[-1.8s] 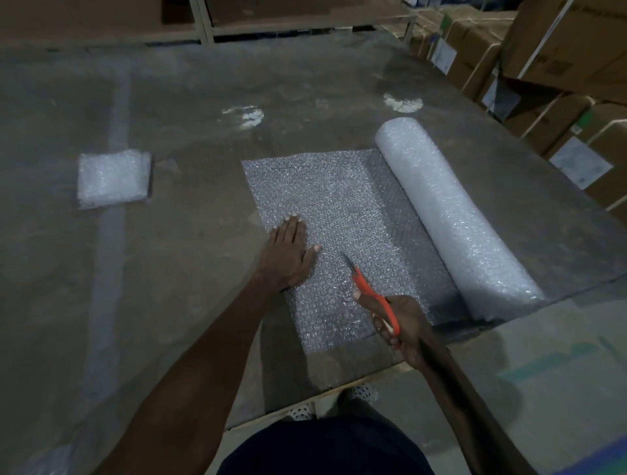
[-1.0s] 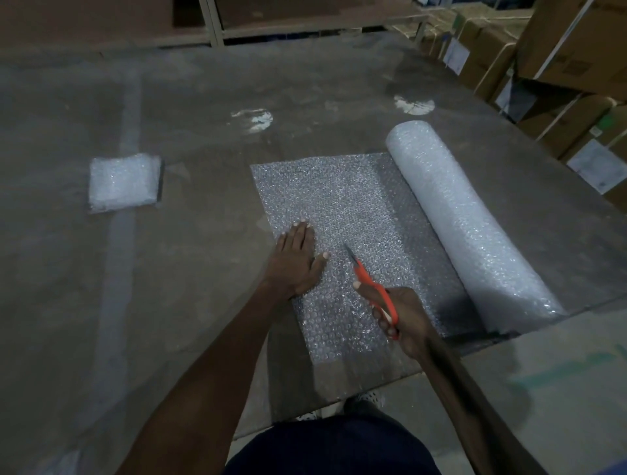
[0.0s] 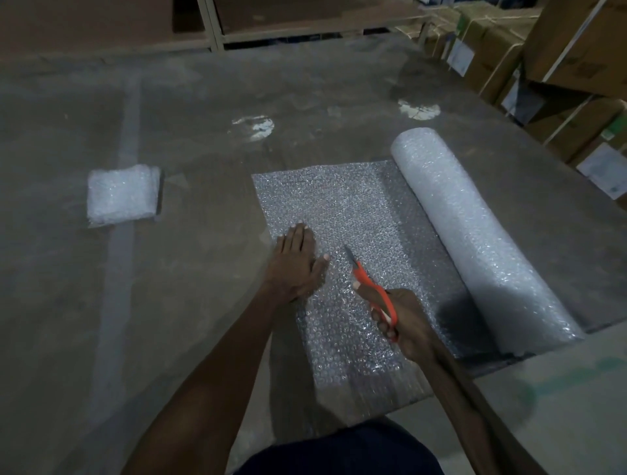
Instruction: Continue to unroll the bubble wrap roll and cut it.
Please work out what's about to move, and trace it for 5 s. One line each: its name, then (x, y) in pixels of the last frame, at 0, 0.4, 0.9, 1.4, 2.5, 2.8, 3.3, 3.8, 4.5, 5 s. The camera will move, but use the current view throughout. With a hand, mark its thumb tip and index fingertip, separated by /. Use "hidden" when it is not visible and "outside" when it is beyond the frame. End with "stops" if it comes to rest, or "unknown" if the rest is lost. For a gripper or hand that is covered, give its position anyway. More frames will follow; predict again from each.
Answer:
orange-handled scissors: (367, 281) (365, 275) (362, 267) (358, 257) (349, 240) (347, 239) (345, 232) (342, 229) (338, 221) (335, 216)
left hand: (325, 254)/(306, 229) (317, 241)/(299, 217) (316, 241)/(298, 217) (316, 241)/(298, 216) (316, 239)/(298, 216) (315, 238)/(297, 217) (303, 215)/(285, 197) stops
right hand: (355, 286)/(371, 311) (353, 281)/(368, 302) (349, 274)/(362, 293) (344, 263)/(359, 282) (336, 246)/(350, 263) (335, 246)/(349, 261) (333, 238)/(345, 255) (329, 235)/(342, 249) (326, 224)/(339, 242) (323, 221)/(334, 238)

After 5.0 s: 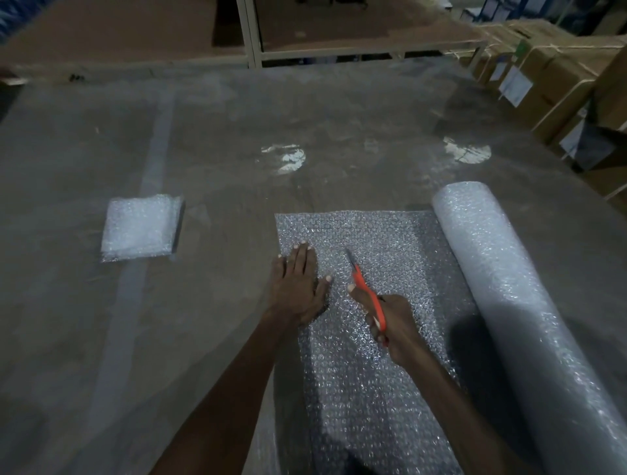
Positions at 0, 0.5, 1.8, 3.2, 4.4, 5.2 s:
orange-handled scissors: (364, 287) (361, 275) (358, 255) (355, 236) (352, 229) (348, 222)
left hand: (328, 274)/(309, 247) (320, 251)/(303, 227) stops
right hand: (350, 292)/(361, 313) (349, 287)/(356, 304) (343, 270)/(357, 287) (339, 251)/(350, 272) (337, 244)/(346, 264) (335, 237)/(340, 259)

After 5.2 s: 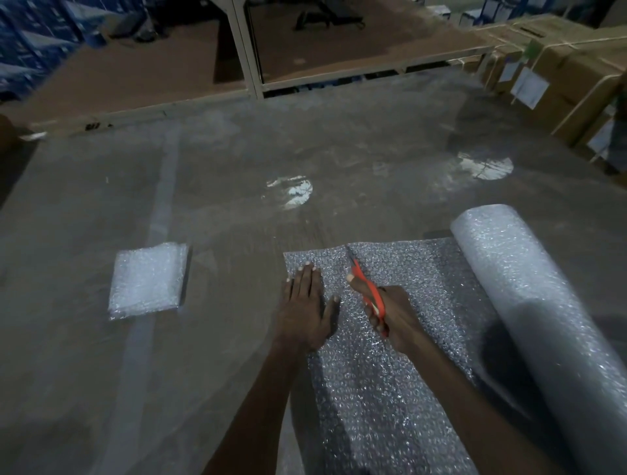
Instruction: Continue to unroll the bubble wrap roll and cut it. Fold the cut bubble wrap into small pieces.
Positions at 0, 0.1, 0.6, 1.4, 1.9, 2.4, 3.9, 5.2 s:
orange-handled scissors: (362, 278) (363, 278) (361, 276) (366, 289) (418, 344) (421, 350) (429, 359) (429, 359)
bubble wrap piece: hidden hidden hidden hidden (345, 411) (357, 434) outside outside
left hand: (334, 294)/(314, 266) (334, 294)/(314, 266) (335, 294)/(314, 267) (323, 307)/(309, 279) (365, 433)/(340, 373) outside/(335, 412) outside outside
right hand: (350, 282)/(357, 304) (349, 281)/(359, 303) (347, 279)/(357, 298) (362, 303)/(363, 306) (423, 375)/(437, 380) (436, 405)/(446, 400) outside outside

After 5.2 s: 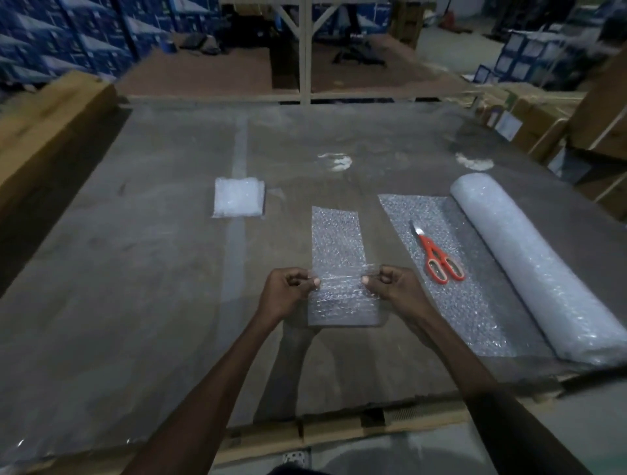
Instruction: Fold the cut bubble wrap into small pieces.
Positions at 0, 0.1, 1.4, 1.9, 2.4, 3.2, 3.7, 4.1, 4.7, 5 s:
bubble wrap piece: (341, 272) (339, 265) (335, 226) (336, 234) (337, 232) (338, 252) (334, 243) (331, 239) (336, 235) (340, 241)
left hand: (316, 284)/(314, 283) (316, 271)/(312, 273) (321, 227)/(323, 223) (325, 247)/(319, 236) (321, 243)/(316, 230) (332, 278)/(331, 280) (314, 246)/(310, 246) (307, 236)/(302, 227) (315, 241)/(312, 245) (322, 251)/(316, 257)
right hand: (362, 282)/(361, 279) (360, 269)/(358, 267) (344, 224)/(346, 217) (333, 246)/(339, 232) (350, 254)/(352, 242) (361, 272)/(363, 278) (349, 239)/(352, 240) (341, 233)/(348, 236) (359, 228)/(363, 231) (344, 234)/(354, 247)

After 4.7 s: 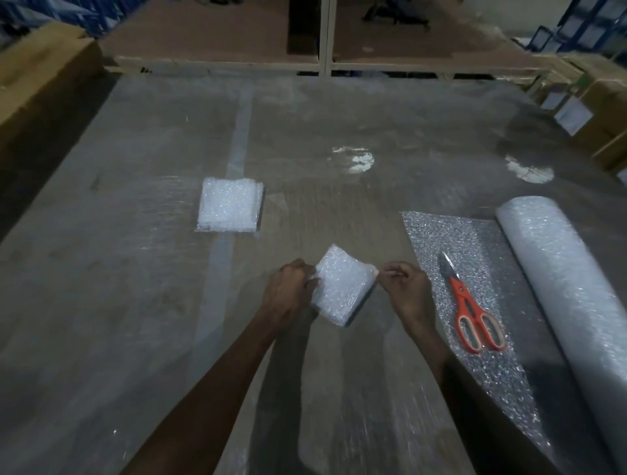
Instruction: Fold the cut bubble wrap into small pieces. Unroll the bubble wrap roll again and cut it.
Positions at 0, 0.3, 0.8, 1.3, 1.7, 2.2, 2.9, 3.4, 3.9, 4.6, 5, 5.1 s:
orange-handled scissors: (469, 306) (469, 306) (469, 306) (469, 306) (469, 306) (469, 306) (469, 306) (469, 306) (469, 306) (452, 312) (444, 306) (435, 304)
bubble wrap roll: (575, 299) (575, 299) (575, 299) (575, 299) (575, 299) (575, 299) (575, 299) (575, 299) (575, 299) (577, 330) (579, 330) (572, 332)
bubble wrap piece: (343, 284) (346, 292) (341, 270) (276, 234) (228, 193) (227, 199) stops
left hand: (317, 278)/(313, 280) (324, 294)/(316, 300) (333, 276)/(316, 264) (253, 239)/(250, 236) (206, 191)/(202, 192) (208, 193)/(203, 197) (213, 198)/(219, 186) (215, 197)/(215, 182) (282, 272)/(285, 250) (511, 312)/(479, 273) (509, 318)/(475, 277) (494, 316)/(469, 277)
right hand: (374, 270)/(379, 273) (354, 278)/(365, 290) (348, 264)/(345, 255) (283, 226)/(286, 221) (244, 192)/(251, 190) (242, 194)/(252, 194) (229, 199)/(240, 183) (236, 200)/(244, 180) (335, 271)/(348, 249) (548, 320)/(547, 295) (563, 325)/(570, 270) (555, 325)/(561, 270)

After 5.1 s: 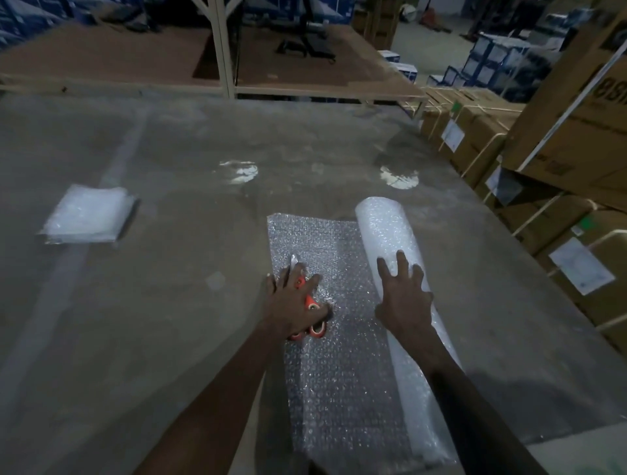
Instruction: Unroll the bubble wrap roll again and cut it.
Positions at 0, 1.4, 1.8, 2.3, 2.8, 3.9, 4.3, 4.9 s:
orange-handled scissors: (306, 302) (220, 292) (217, 293) (218, 292) (229, 298) (315, 348) (319, 460) outside
bubble wrap roll: (407, 313) (381, 307) (406, 313) (409, 314) (414, 317) stops
left hand: (329, 304)/(318, 271) (271, 315)/(261, 288) (267, 325)/(258, 301) (261, 325)/(248, 297) (215, 361)/(194, 309) (249, 378)/(229, 322) (254, 404)/(238, 352) (251, 395)/(237, 348)
right hand: (380, 307)/(382, 257) (352, 296)/(359, 266) (376, 304)/(386, 264) (369, 305)/(383, 264) (220, 321)/(222, 315) (270, 394)/(276, 401) outside outside

